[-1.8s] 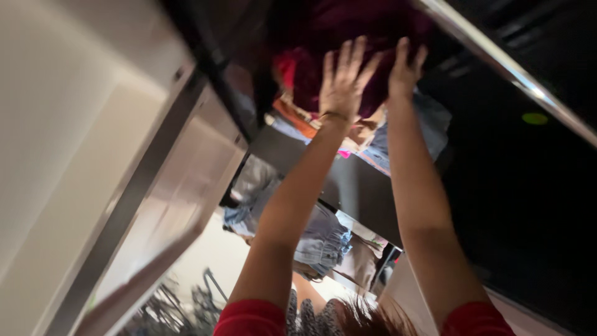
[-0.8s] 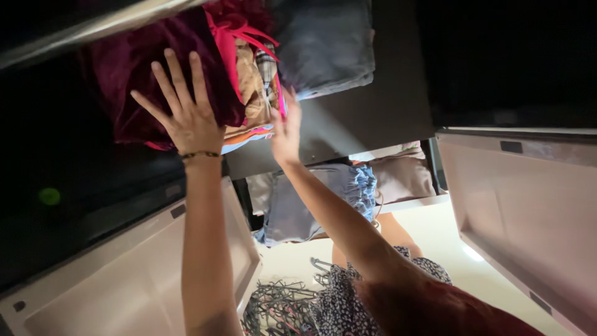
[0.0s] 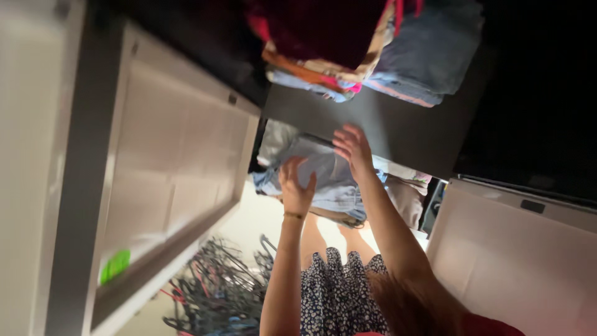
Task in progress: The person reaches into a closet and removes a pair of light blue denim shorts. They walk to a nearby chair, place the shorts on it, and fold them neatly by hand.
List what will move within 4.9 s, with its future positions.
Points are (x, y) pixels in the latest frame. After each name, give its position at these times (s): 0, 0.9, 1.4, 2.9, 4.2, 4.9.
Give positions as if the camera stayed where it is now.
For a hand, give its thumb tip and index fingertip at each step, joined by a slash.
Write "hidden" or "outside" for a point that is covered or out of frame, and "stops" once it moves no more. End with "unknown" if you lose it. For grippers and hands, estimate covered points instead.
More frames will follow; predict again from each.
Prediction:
left hand: (313, 175)/(304, 160) (319, 224)/(310, 220) (361, 293)/(361, 282) outside outside outside
right hand: (348, 137)/(347, 128) (364, 187)/(367, 188) (383, 293)/(382, 282) outside outside outside

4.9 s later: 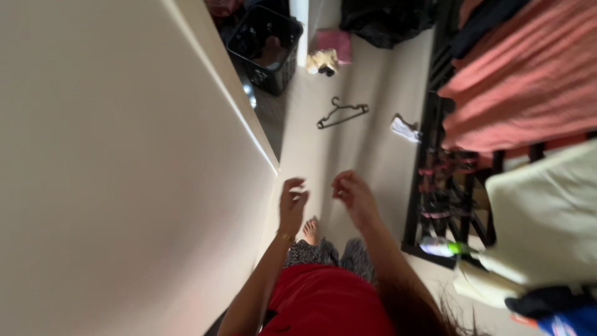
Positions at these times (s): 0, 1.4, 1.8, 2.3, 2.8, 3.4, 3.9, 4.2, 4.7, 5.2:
left hand: (307, 193)/(303, 181) (209, 49)/(200, 51) (210, 30)/(204, 34) outside outside outside outside outside outside outside
right hand: (343, 179)/(340, 180) (209, 20)/(208, 22) (227, 39)/(225, 41) outside outside outside outside outside outside outside

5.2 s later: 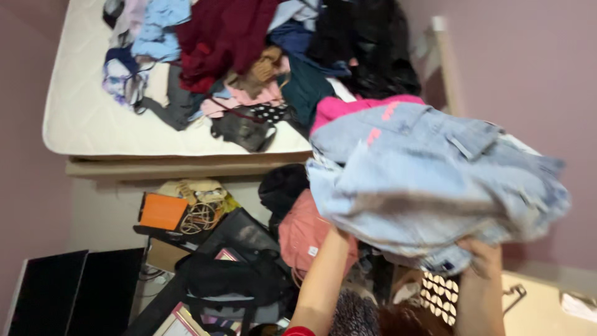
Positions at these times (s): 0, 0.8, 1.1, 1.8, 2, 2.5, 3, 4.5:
light blue denim shorts: (443, 191) outside outside outside outside outside outside outside
magenta garment: (350, 107) (558, 274) (558, 280) outside outside outside hidden hidden
blue denim garment with pink patches: (392, 131) (587, 310) (531, 280) (421, 269) (436, 287) (436, 287) hidden hidden
left hand: (339, 181)/(362, 178) outside outside outside/(499, 314) outside outside outside outside
right hand: (462, 242)/(471, 209) outside outside outside outside outside outside outside

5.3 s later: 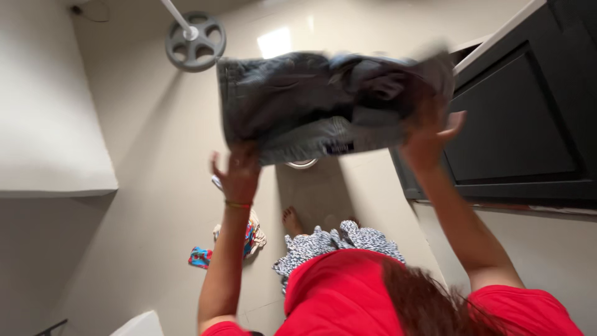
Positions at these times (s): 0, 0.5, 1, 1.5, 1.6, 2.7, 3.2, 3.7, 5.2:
light blue denim shorts: (331, 105) (303, 145) (301, 38) (300, 90) (300, 91) (297, 79) (298, 82) (300, 88) (294, 72)
left hand: (255, 164)/(254, 162) (242, 100)/(227, 99) (248, 112)/(252, 106) (284, 143)/(282, 121) (283, 140)/(284, 123) (267, 100)/(266, 96) (267, 101)/(265, 99) (291, 107)/(287, 89) (291, 85)/(291, 84)
right hand: (400, 139)/(406, 126) (391, 121)/(388, 114) (351, 110)/(356, 96) (327, 125)/(319, 106) (325, 123)/(316, 108) (320, 110)/(314, 101) (306, 119)/(301, 112) (297, 109)/(303, 97) (296, 80)/(296, 67)

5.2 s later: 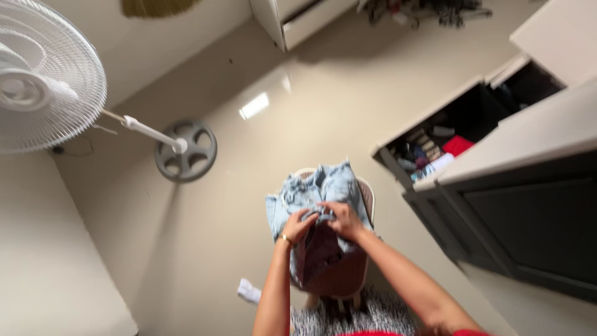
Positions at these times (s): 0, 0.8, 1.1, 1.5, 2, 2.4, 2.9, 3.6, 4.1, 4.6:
light blue denim shorts: (317, 210) (319, 219) (315, 217) (312, 219) (316, 220) (314, 221) (312, 217) (310, 221) stops
left hand: (317, 223)/(314, 216) (312, 226)/(311, 219) (311, 223)/(312, 218) (307, 231)/(306, 226) (298, 241)/(297, 236) (305, 235)/(302, 229) (313, 228)/(309, 222) (311, 236)/(309, 229) (315, 243)/(311, 236) (312, 241)/(309, 235)
right hand: (326, 225)/(321, 212) (322, 228)/(319, 218) (320, 223)/(316, 215) (322, 221)/(320, 209) (335, 236)/(328, 227) (327, 231)/(320, 225) (322, 231)/(322, 229) (313, 243)/(312, 228) (319, 243)/(318, 235) (319, 245)/(318, 236)

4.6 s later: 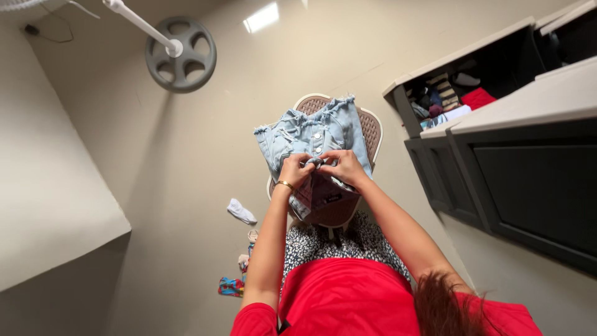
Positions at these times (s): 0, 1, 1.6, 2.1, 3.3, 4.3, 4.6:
left hand: (313, 166)/(311, 160) (318, 164)/(315, 161) (309, 175)/(300, 168) (298, 166)/(296, 159) (316, 165)/(311, 161) (309, 154)/(308, 147) (310, 151)/(310, 145)
right hand: (321, 171)/(321, 162) (324, 166)/(323, 157) (327, 167)/(328, 155) (336, 176)/(327, 155) (331, 172)/(323, 162) (315, 151)/(315, 142) (315, 149)/(313, 140)

